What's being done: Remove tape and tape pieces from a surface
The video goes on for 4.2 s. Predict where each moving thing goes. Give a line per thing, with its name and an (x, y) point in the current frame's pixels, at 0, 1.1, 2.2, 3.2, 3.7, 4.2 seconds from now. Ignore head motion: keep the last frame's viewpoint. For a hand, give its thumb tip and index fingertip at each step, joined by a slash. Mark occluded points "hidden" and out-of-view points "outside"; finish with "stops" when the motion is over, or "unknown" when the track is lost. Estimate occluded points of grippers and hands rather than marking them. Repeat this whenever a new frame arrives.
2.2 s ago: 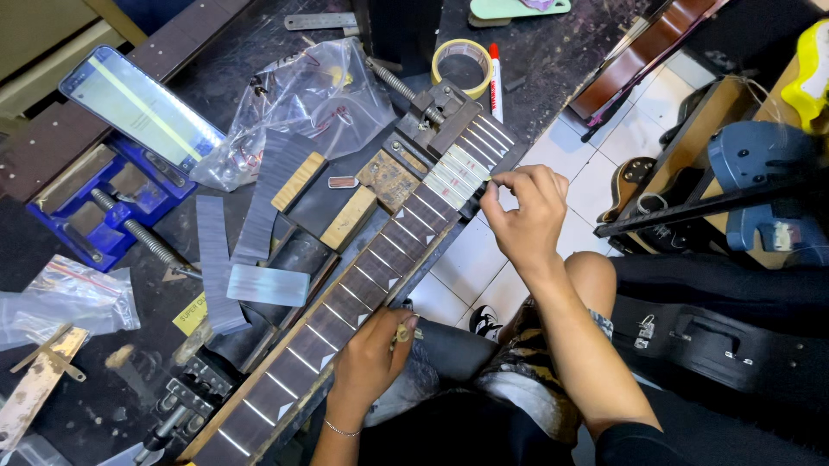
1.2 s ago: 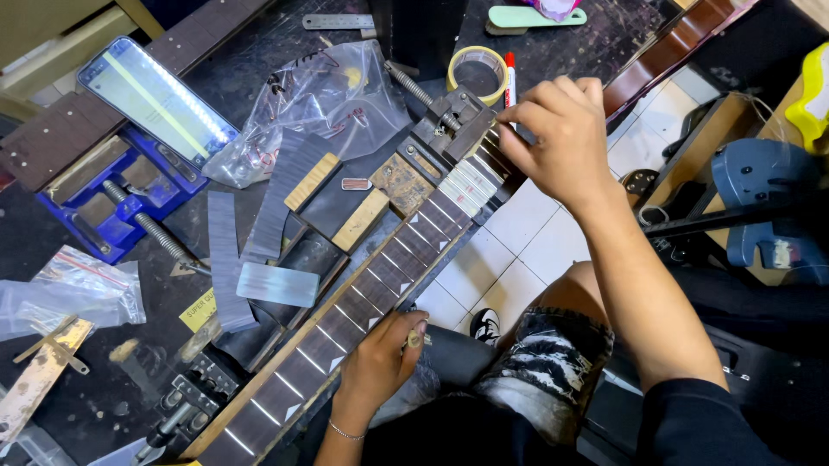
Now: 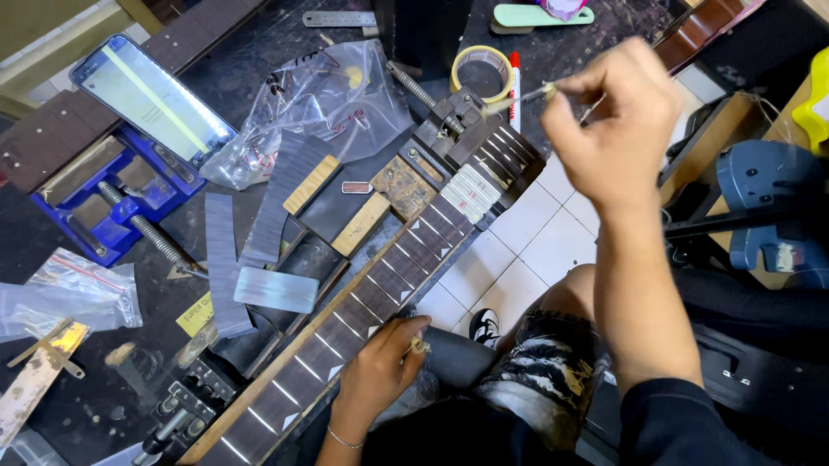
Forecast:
right hand: (567, 87)/(573, 104) (486, 163)/(492, 158) (495, 164)/(513, 165) (508, 230)/(501, 233) (499, 213)/(502, 206) (498, 208)/(499, 212)

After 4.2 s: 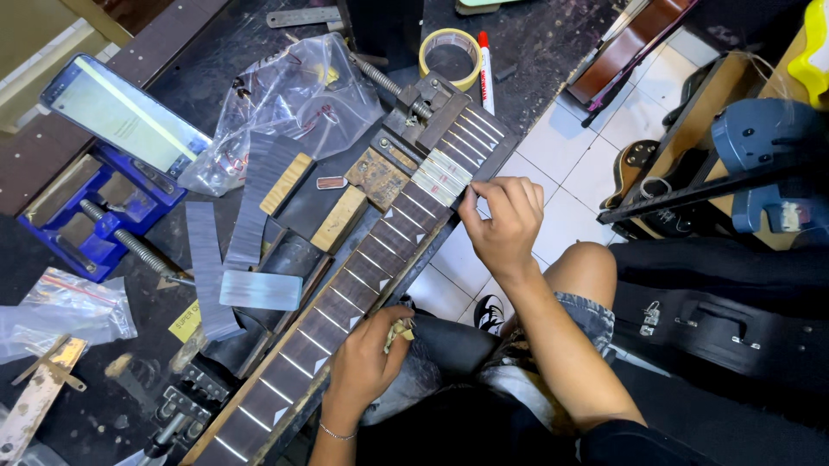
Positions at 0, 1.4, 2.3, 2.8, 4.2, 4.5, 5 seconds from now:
thin masking tape strip: (449, 168) (443, 160) (410, 211) (439, 302) hidden hidden hidden
left hand: (401, 333)/(410, 315) (400, 337)/(412, 303) (402, 331)/(401, 281) (415, 337)/(410, 324) (404, 336)/(406, 334) stops
right hand: (472, 185)/(473, 190) (458, 142)/(472, 148) (414, 224)/(417, 211) (410, 325)/(431, 307) (378, 140)/(416, 141) (370, 138)/(419, 153) (371, 144)/(413, 151)

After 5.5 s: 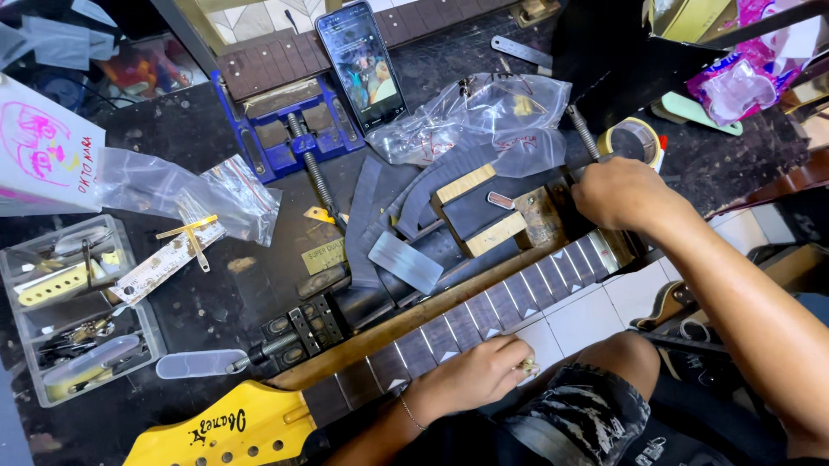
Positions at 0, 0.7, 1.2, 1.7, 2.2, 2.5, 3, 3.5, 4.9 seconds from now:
torn sliver of masking tape: (629, 240) (629, 240) (629, 240) (629, 240) (627, 237) (627, 232) (625, 234) (688, 299) hidden
left hand: (522, 372)/(521, 368) (526, 371)/(517, 369) (527, 370)/(522, 365) (532, 367)/(528, 367) (526, 368)/(529, 368) (527, 368)/(530, 366) (530, 370)/(529, 367) (527, 369)/(546, 344) (528, 372)/(537, 362)
right hand: (576, 185)/(602, 199) (573, 190)/(602, 222) (587, 198)/(596, 206) (615, 189)/(626, 207) (611, 216)/(628, 225) (633, 196)/(634, 207) (627, 223)/(634, 227) (706, 291)/(702, 292) (627, 282)/(629, 280)

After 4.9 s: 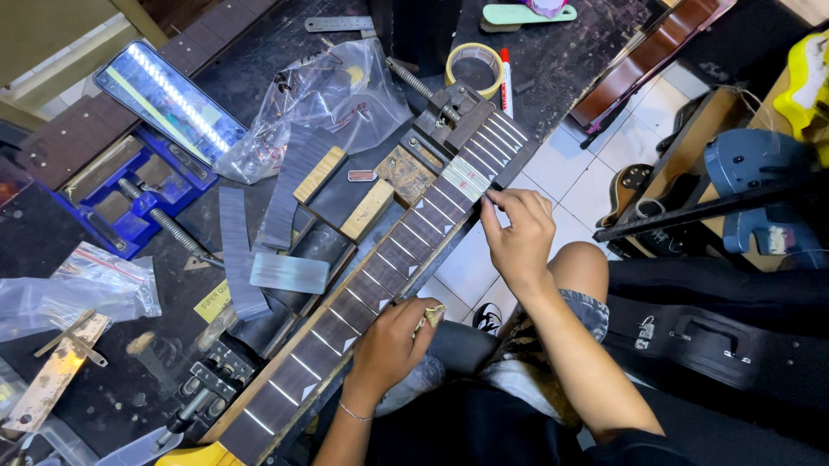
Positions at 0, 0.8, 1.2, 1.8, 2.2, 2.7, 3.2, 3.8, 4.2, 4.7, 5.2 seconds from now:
thin masking tape strip: (471, 175) (471, 175) (471, 175) (477, 174) (468, 158) (461, 160) (451, 145) (442, 131) (435, 120) (512, 166) (487, 193)
left hand: (431, 320)/(438, 307) (430, 320)/(437, 308) (428, 321)/(438, 309) (430, 320)/(440, 306) (431, 319)/(439, 307) (430, 318)/(440, 305) (428, 318)/(441, 301) (430, 317)/(443, 295) (430, 318)/(439, 285) (430, 317)/(442, 292) (430, 319)/(443, 296)
right hand: (487, 199)/(486, 196) (485, 194)/(487, 195) (490, 184)/(495, 190) (508, 177)/(508, 177) (481, 139)/(492, 136) (472, 158)/(478, 151) (453, 124)/(465, 122) (421, 144)/(438, 138) (432, 97)/(439, 101) (535, 163)/(533, 162) (498, 202)/(507, 186)

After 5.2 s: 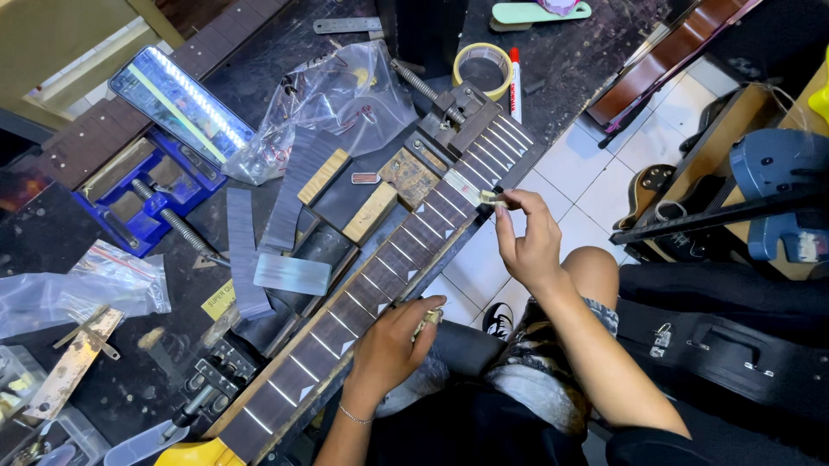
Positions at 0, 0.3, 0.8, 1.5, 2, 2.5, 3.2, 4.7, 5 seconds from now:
thin masking tape strip: (491, 198) (496, 185) (489, 186) (489, 191) (485, 188) (437, 290) hidden hidden hidden
left hand: (430, 325)/(443, 302) (430, 325)/(441, 302) (431, 324)/(443, 302) (427, 326)/(442, 302) (427, 326)/(441, 301) (433, 324)/(430, 274) (425, 325)/(433, 318) (429, 332)/(425, 326) (424, 331)/(425, 323)
right hand: (501, 208)/(509, 193) (512, 200)/(509, 192) (501, 201)/(492, 190) (497, 211)/(491, 201) (490, 183)/(488, 176) (441, 304)/(436, 297) (437, 307)/(441, 314) (489, 215)/(478, 208) (487, 224)/(482, 209)

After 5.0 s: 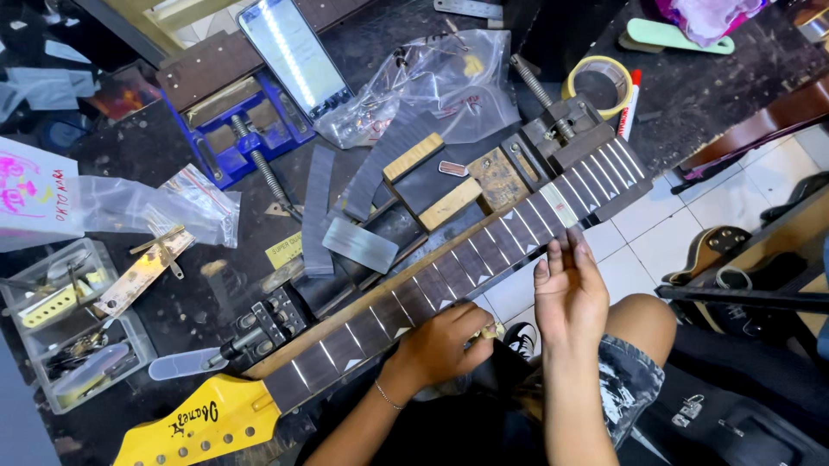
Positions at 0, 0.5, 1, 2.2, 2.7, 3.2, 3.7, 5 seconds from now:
crumpled wad of masking tape: (490, 333) (490, 329) (494, 328) (492, 328) (490, 335) (500, 331) (492, 336) (505, 363)
masking tape strip with red mark: (558, 206) (558, 206) (558, 206) (562, 201) (558, 162) (531, 166) (502, 126) hidden
left hand: (484, 338)/(486, 330) (484, 340)/(488, 328) (492, 334)/(490, 326) (491, 336)/(490, 327) (490, 335)/(490, 329) (488, 338)/(504, 328) (484, 338)/(493, 332) (498, 377)/(512, 362)
right hand: (576, 248)/(573, 230) (571, 252)/(574, 226) (579, 232)/(577, 221) (587, 214)/(579, 233) (573, 134)/(586, 165) (525, 139)/(549, 153) (532, 106)/(525, 123) (514, 353)/(518, 350)

